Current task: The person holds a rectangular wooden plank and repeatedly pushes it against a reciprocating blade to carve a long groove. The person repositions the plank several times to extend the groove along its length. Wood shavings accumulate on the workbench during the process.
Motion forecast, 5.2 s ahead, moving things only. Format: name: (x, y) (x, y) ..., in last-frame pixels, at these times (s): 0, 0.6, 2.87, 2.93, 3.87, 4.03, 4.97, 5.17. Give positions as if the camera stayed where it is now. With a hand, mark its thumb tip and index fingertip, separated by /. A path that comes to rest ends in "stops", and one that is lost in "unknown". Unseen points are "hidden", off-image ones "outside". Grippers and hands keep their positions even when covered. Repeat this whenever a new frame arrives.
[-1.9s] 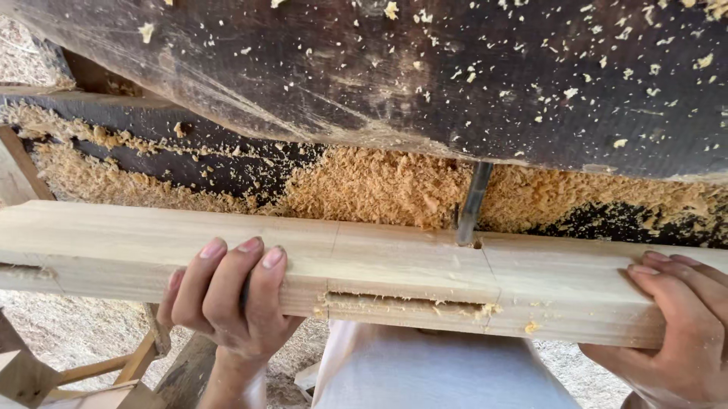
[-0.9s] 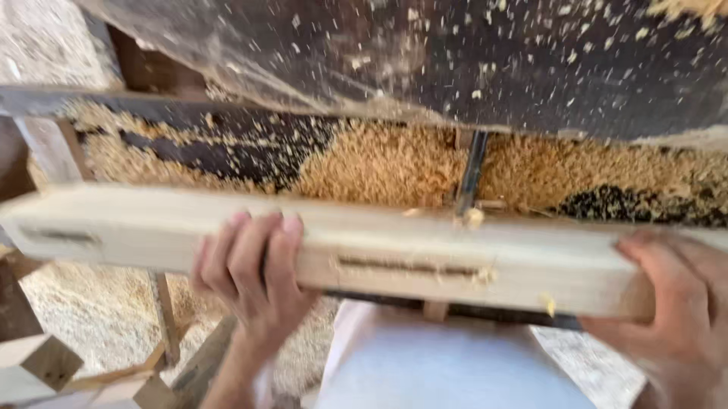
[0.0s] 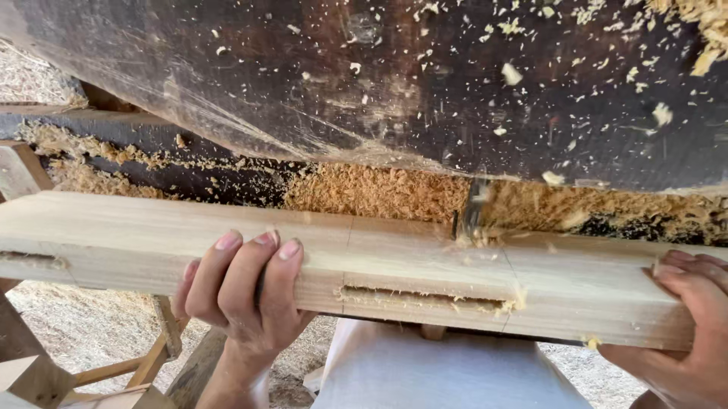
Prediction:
long pale wooden plank: (390, 269) (400, 276) (404, 260) (404, 253) (415, 274) (414, 267) (421, 278) (421, 274)
left hand: (324, 263)/(293, 250) (358, 282)/(307, 265) (353, 258)/(319, 243) (361, 257)/(319, 241) (344, 257)/(341, 259) (346, 246)/(344, 245) (363, 262)/(358, 265) (363, 256)/(360, 259)
right hand: (600, 349)/(658, 278) (595, 332)/(645, 270) (641, 321)/(684, 274) (638, 322)/(680, 277) (656, 341)/(677, 319) (654, 332)/(679, 306) (655, 327)/(691, 291) (652, 320)/(691, 285)

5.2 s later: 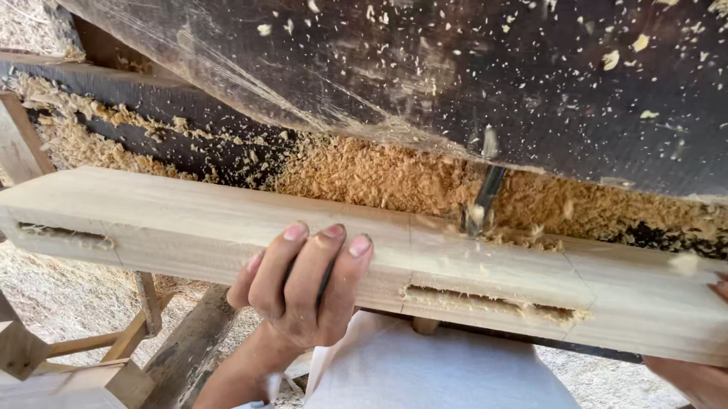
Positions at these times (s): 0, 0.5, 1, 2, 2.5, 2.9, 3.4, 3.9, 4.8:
long pale wooden plank: (415, 266) (404, 233) (419, 275) (423, 265) (425, 276) (428, 264) (428, 274) (432, 281) (432, 236)
left hand: (362, 241)/(359, 244) (365, 229)/(363, 215) (377, 256)/(374, 254) (388, 255)/(390, 247) (384, 255)/(387, 254) (388, 251)/(392, 245) (393, 261)/(399, 254) (391, 266)/(399, 260) (404, 242)/(399, 227)
right hand: (635, 327)/(676, 296) (593, 294)/(652, 260) (592, 350)/(657, 286) (595, 325)/(663, 272) (611, 356)/(669, 298) unknown

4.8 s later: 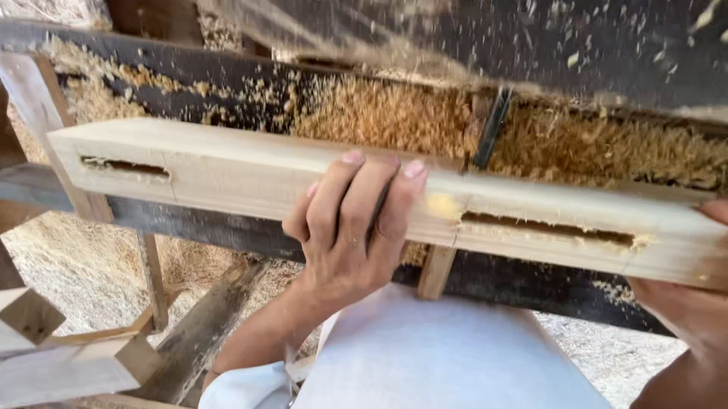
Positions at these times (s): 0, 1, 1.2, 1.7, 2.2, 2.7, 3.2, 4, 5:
long pale wooden plank: (438, 206) (434, 244) (434, 242) (438, 202) (432, 217) (429, 214) (417, 244) (418, 226) (410, 215)
left hand: (410, 202)/(405, 181) (388, 235)/(355, 208) (384, 230)/(357, 206) (393, 187)/(362, 159) (380, 210)/(348, 187) (380, 207)/(355, 177) (368, 220)/(332, 197) (361, 220)/(335, 205) (370, 216)/(325, 186)
right hand: (618, 286)/(670, 242) (636, 301)/(685, 258) (637, 300)/(688, 257) (628, 276)/(695, 227) (624, 281)/(689, 230) (625, 303)/(687, 244) (612, 313)/(668, 256) (617, 309)/(677, 259) (602, 311)/(664, 262)

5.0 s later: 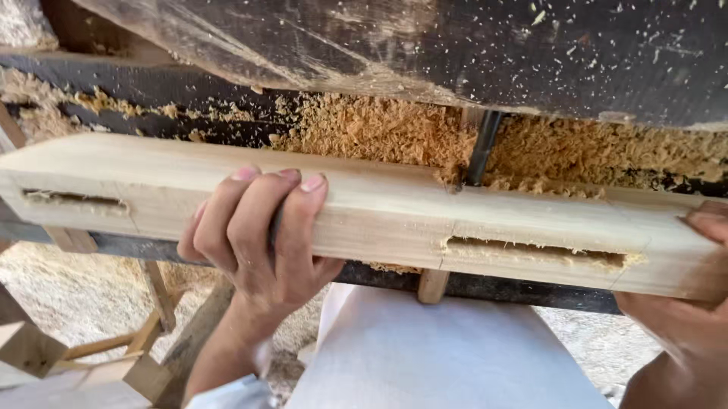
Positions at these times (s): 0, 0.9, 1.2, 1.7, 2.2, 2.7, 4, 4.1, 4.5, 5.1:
long pale wooden plank: (404, 217) (383, 228) (381, 215) (378, 242) (357, 216) (350, 239) (386, 214) (388, 212) (393, 207) (391, 216)
left hand: (362, 227)/(312, 201) (331, 229)/(277, 210) (329, 221)/(269, 203) (322, 232)/(258, 208) (302, 222)/(234, 202) (296, 229)/(222, 207) (327, 198)/(278, 186) (334, 198)/(286, 186) (320, 206)/(296, 187) (336, 224)/(291, 214)
right hand: (603, 295)/(666, 245) (578, 283)/(637, 230) (576, 278)/(639, 237) (561, 268)/(615, 231) (551, 248)/(615, 222) (540, 254)/(600, 228) (580, 257)/(649, 214) (592, 257)/(663, 209) (610, 258)/(659, 209) (584, 268)/(628, 211)

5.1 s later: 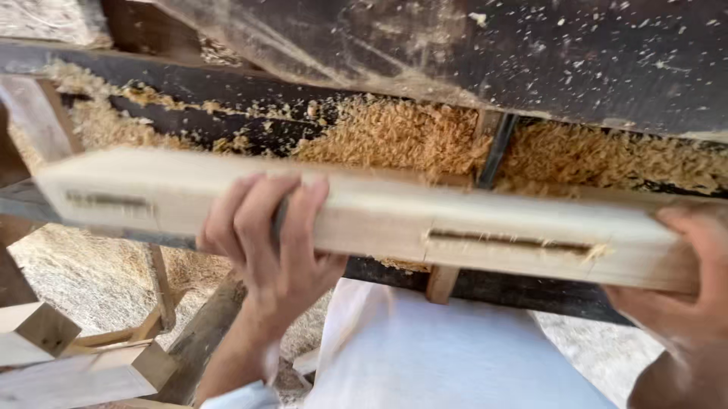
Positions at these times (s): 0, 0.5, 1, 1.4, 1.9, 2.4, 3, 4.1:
long pale wooden plank: (404, 217) (418, 231) (440, 224) (402, 218) (376, 205) (437, 209) (416, 216) (386, 256)
left hand: (352, 222)/(312, 209) (367, 178)/(349, 152) (359, 208)/(358, 199) (331, 201)/(298, 193) (288, 184)/(237, 164) (369, 188)/(357, 174) (353, 189)/(337, 177) (284, 250)/(234, 245)
right hand: (586, 275)/(628, 221) (602, 278)/(651, 231) (618, 290)/(665, 244) (585, 285)/(652, 238) (532, 236)/(587, 211) (626, 257)/(683, 213) (628, 281)/(688, 241) (586, 290)/(648, 270)

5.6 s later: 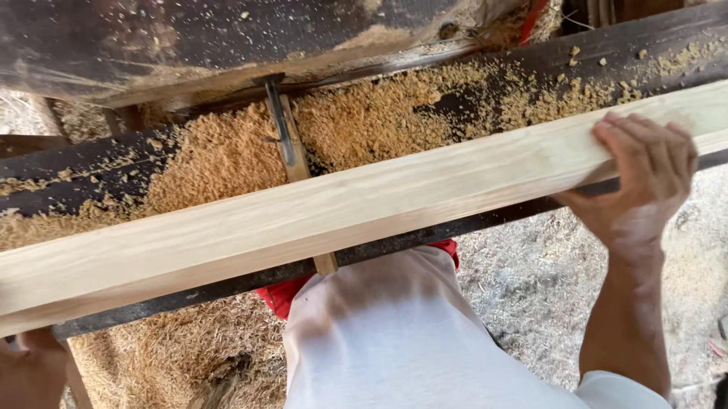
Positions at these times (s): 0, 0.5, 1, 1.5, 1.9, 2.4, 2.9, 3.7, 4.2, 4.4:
long pale wooden plank: (353, 208) (262, 219) (247, 228) (252, 251) (254, 248) (260, 249) (257, 238) (234, 204) (254, 240) (262, 253)
right hand: (544, 173)/(598, 136) (460, 198)/(495, 140) (436, 216)/(448, 161) (436, 259)/(463, 175) (469, 266)/(482, 176) (480, 263)/(487, 169) (477, 249)/(484, 158) (425, 199)/(446, 122) (472, 249)/(486, 169) (490, 263)/(506, 187)

